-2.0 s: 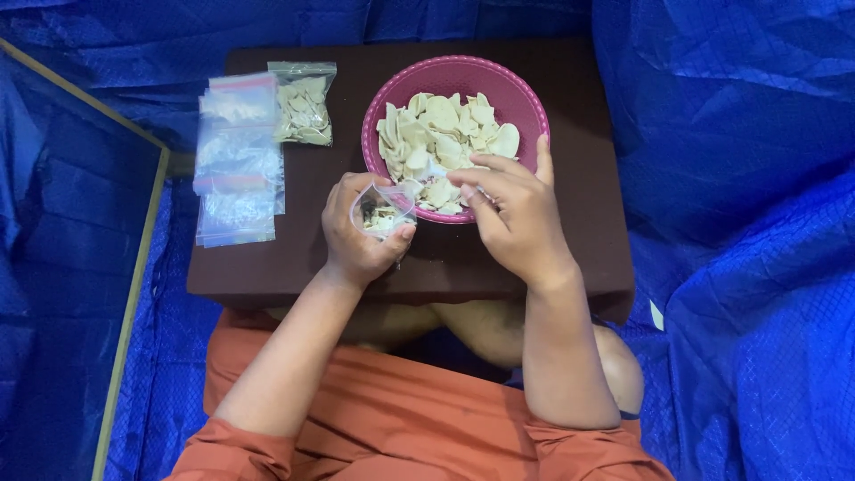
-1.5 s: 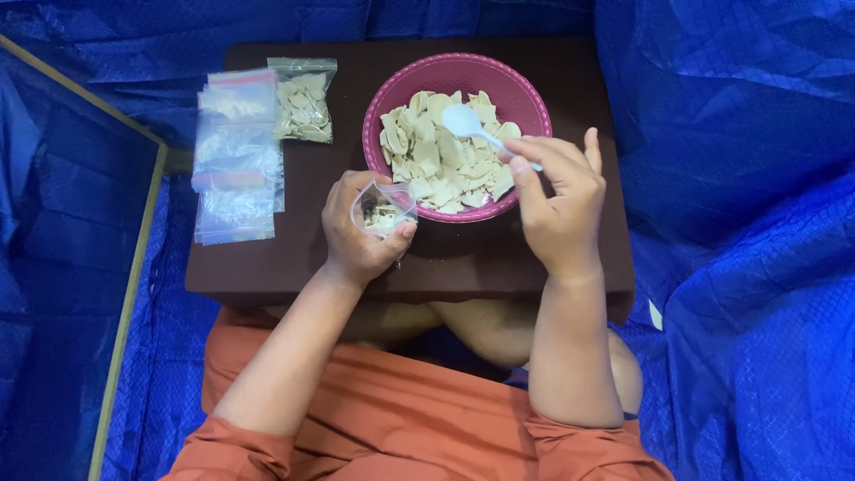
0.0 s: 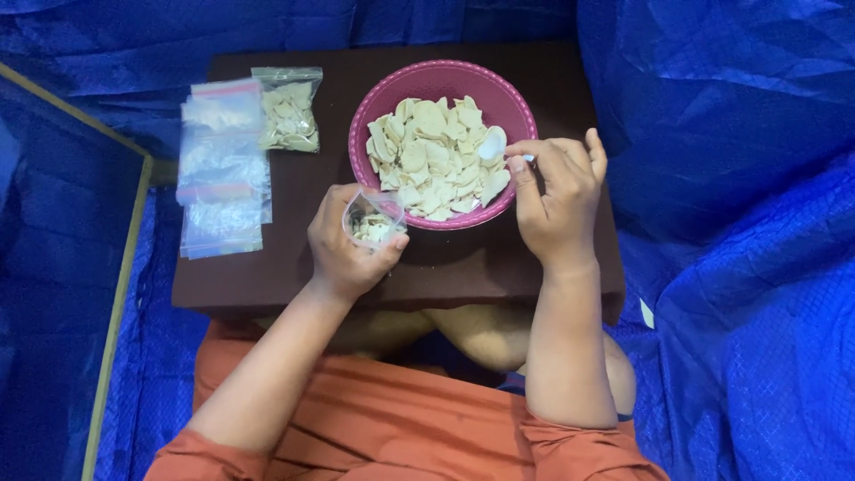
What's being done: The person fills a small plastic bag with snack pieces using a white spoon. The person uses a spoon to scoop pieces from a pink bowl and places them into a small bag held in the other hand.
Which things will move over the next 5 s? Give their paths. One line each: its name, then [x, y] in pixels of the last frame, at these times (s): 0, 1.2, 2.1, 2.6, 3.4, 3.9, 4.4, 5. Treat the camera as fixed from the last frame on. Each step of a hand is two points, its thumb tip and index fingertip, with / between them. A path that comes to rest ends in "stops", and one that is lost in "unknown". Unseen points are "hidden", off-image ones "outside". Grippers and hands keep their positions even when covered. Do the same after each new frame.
white plastic spoon: [505, 150] [495, 154] [419, 180] [428, 184] [463, 176] [470, 179] [465, 192] [460, 191]
small clear zip bag partly filled with snack pieces: [374, 223] [360, 224] [354, 204] [356, 213] [350, 254] [353, 258] [355, 262] [353, 266]
left hand: [413, 238]/[376, 199] [386, 243]/[362, 203] [375, 212]/[361, 192] [385, 218]/[359, 205] [379, 271]/[352, 230] [382, 279]/[354, 237] [388, 286]/[364, 236] [387, 293]/[361, 235]
right hand: [517, 155]/[507, 158] [524, 166]/[520, 163] [441, 196]/[430, 187] [464, 192]/[451, 186] [510, 185]/[502, 173] [520, 191]/[509, 177] [505, 211]/[490, 196] [511, 208]/[492, 191]

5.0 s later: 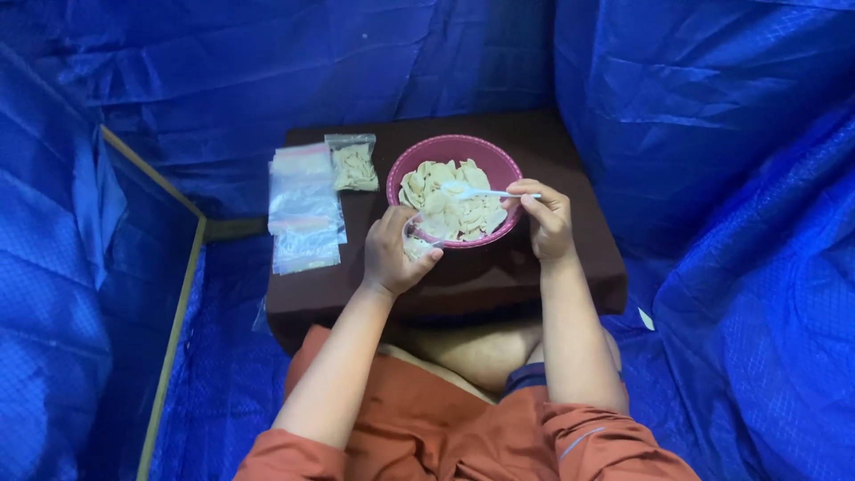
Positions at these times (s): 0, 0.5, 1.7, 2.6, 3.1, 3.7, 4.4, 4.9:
white plastic spoon: [486, 192] [479, 204] [492, 167] [506, 185] [497, 189] [462, 186] [454, 182] [459, 191]
small clear zip bag partly filled with snack pieces: [418, 242] [420, 250] [397, 228] [398, 222] [396, 215] [402, 215] stops
left hand: [448, 255]/[420, 223] [442, 261]/[422, 242] [412, 234]/[397, 217] [426, 230]/[396, 205] [424, 226]/[395, 205] [425, 228]/[394, 208] [426, 231]/[400, 202] [428, 227]/[402, 201]
right hand: [523, 200]/[508, 192] [518, 209]/[501, 204] [531, 175]/[522, 168] [522, 174]/[510, 174] [523, 175]/[506, 178] [482, 187]/[474, 192] [475, 190]/[468, 191] [483, 189]/[474, 197]

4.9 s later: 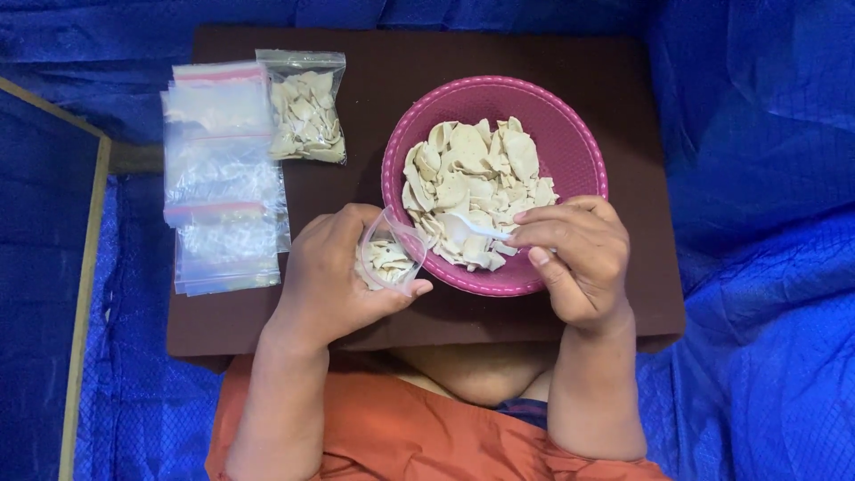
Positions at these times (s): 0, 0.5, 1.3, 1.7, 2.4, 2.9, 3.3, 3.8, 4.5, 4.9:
white plastic spoon: [489, 232] [497, 245] [524, 229] [514, 233] [482, 255] [474, 257] [532, 208] [522, 217] [536, 210] [521, 162]
small clear zip bag partly filled with snack pieces: [389, 255] [391, 254] [391, 260] [391, 263] [391, 270] [395, 270] [390, 273] [388, 277] [388, 282] [395, 281]
left hand: [428, 286]/[386, 231] [429, 288]/[385, 230] [433, 298]/[391, 227] [435, 306]/[393, 230] [435, 310]/[393, 236] [437, 309]/[396, 237] [429, 317]/[389, 240] stops
right hand: [534, 246]/[513, 243] [553, 258]/[528, 251] [618, 259]/[581, 244] [603, 269]/[569, 246] [569, 297]/[539, 275] [559, 293]/[535, 271] [610, 249]/[586, 222] [578, 227]/[559, 213] [606, 222]/[591, 202] [592, 186]/[577, 162]

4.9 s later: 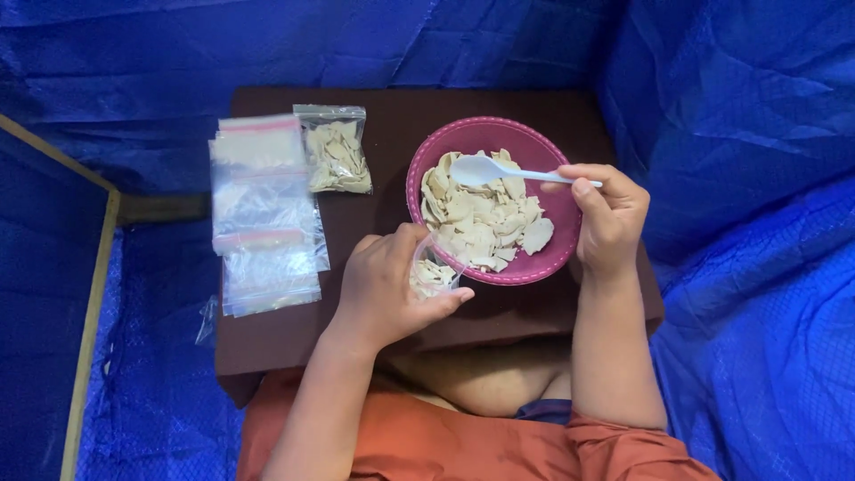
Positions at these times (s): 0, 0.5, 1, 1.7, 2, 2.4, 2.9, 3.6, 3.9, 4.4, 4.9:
white plastic spoon: [521, 174] [537, 205] [517, 236] [498, 225] [511, 216] [544, 203] [542, 213] [536, 222] [529, 224] [519, 227] [521, 224]
left hand: [465, 302]/[426, 243] [466, 289]/[424, 233] [462, 279]/[424, 234] [461, 278]/[424, 230] [462, 278]/[426, 230] [461, 283]/[426, 224] stops
right hand: [577, 184]/[563, 170] [580, 203]/[567, 202] [542, 225]/[531, 232] [532, 230]/[520, 230] [554, 220]/[538, 220] [608, 210]/[596, 201] [605, 214]/[594, 205] [600, 226]/[590, 218] [591, 232]/[579, 224] [580, 242]/[569, 229] [584, 240]/[573, 227]

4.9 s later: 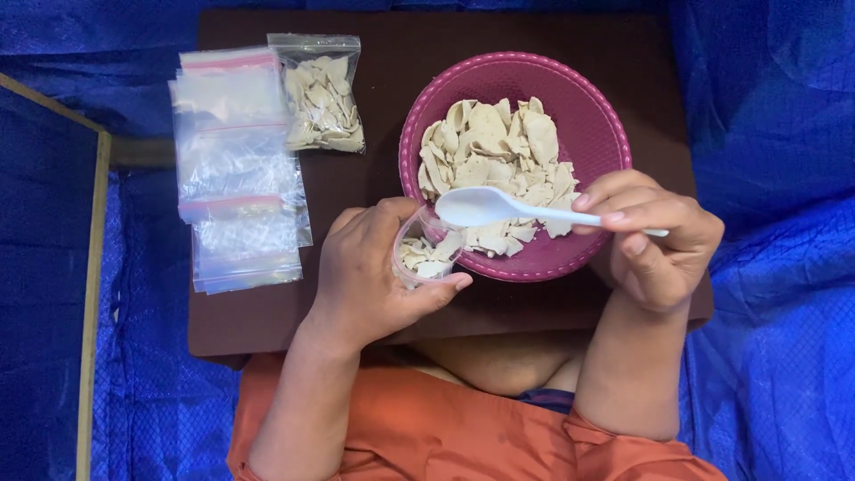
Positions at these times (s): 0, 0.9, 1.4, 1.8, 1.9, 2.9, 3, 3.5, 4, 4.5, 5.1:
white plastic spoon: [540, 212] [597, 224] [589, 189] [616, 153] [616, 153] [570, 174] [562, 183] [538, 221] [517, 217] [528, 202] [593, 177]
left hand: [463, 281]/[421, 211] [461, 280]/[422, 212] [462, 280]/[424, 210] [462, 279]/[422, 212] [461, 277]/[420, 213] [455, 278]/[417, 219] [454, 277]/[415, 216] [454, 268]/[411, 209] stops
right hand: [624, 243]/[611, 223] [663, 214]/[641, 196] [651, 206]/[635, 181] [675, 175]/[657, 167] [678, 173]/[659, 168] [624, 195]/[606, 176] [612, 201]/[598, 184] [575, 225]/[564, 218] [548, 230]/[540, 220] [555, 205]/[555, 194] [662, 195]/[636, 184]

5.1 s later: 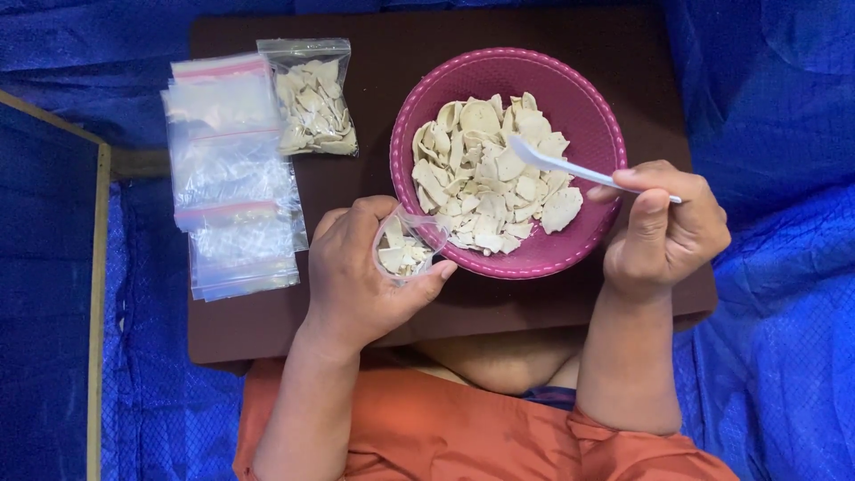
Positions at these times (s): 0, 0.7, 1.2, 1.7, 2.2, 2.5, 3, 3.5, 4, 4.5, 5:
white plastic spoon: [583, 172] [510, 204] [487, 203] [491, 196] [501, 182] [509, 169] [526, 175] [522, 196] [501, 226] [546, 168] [503, 227]
right hand: [651, 188]/[626, 177] [547, 214]/[535, 216] [528, 222]/[513, 210] [529, 220]/[518, 207] [541, 214]/[530, 194] [561, 205]/[550, 185] [595, 212]/[580, 188] [607, 229]/[588, 209] [583, 251]/[566, 226] [632, 199]/[613, 170] [553, 239]/[544, 238]

